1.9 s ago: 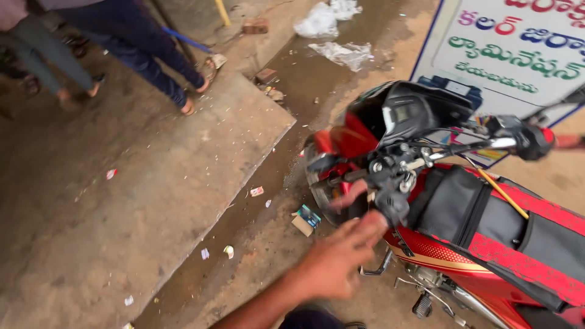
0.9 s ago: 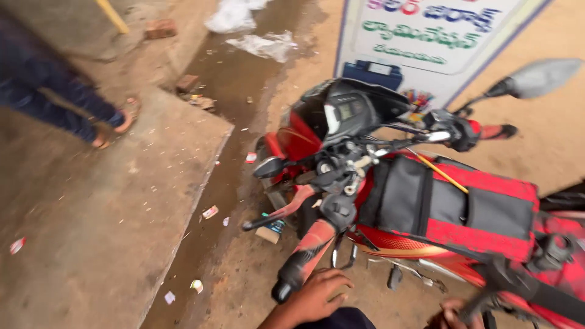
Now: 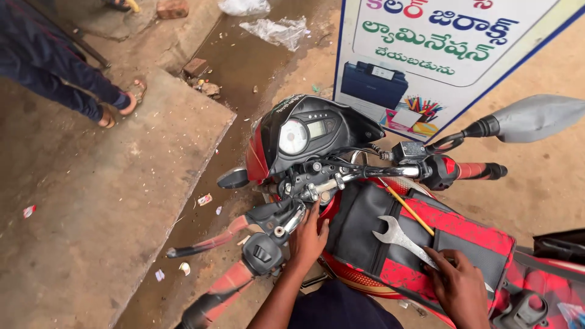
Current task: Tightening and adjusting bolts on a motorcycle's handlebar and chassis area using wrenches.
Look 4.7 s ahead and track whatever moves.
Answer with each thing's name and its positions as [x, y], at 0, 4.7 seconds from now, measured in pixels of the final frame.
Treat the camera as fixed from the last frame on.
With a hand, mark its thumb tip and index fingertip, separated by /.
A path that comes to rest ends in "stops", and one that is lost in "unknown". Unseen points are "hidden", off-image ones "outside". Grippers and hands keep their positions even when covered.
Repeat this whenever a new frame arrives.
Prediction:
large open-end wrench: [428, 258] [446, 269]
right hand: [430, 270]/[428, 248] [322, 197]/[336, 194]

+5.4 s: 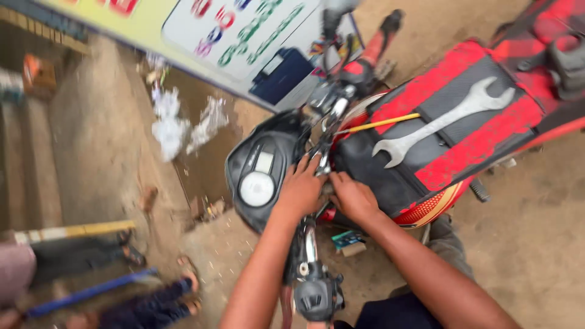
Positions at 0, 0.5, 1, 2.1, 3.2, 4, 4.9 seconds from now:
double ring spanner: hidden hidden hidden [442, 108] [442, 108] [442, 108] [407, 147]
motorcycle handlebar assembly: [320, 172] [326, 167] [325, 166] [323, 168] [309, 162] [312, 161] [298, 180]
steel steering stem nut: [327, 189] [335, 189] [334, 189] [331, 190] [569, 22] [575, 5] hidden
left hand: [323, 201]/[325, 179] [327, 208]/[331, 177] [327, 208]/[332, 176] [325, 207]/[330, 176] [317, 187]/[316, 176] [320, 185]/[317, 177] outside/[284, 317]
right hand: [331, 196]/[335, 174] [345, 199]/[337, 174] [340, 196]/[333, 175] [332, 201]/[333, 177] [561, 38]/[573, 18] [565, 35]/[570, 21] [438, 154]/[425, 153]

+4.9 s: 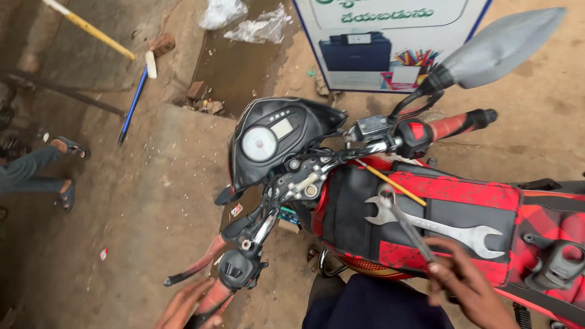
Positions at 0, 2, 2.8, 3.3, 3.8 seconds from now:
double ring spanner: [416, 238] [234, 238] [219, 274] [264, 256] [266, 244]
motorcycle handlebar assembly: [306, 182] [239, 194] [231, 211] [227, 214] [260, 196]
left hand: [220, 313]/[212, 280] [230, 322]/[233, 299] [239, 326]/[243, 315] outside/[234, 317] [261, 312]/[265, 299]
right hand: [434, 266]/[424, 253] [238, 241]/[235, 248] [225, 283]/[232, 259] [268, 242]/[271, 246] [271, 216]/[267, 220]

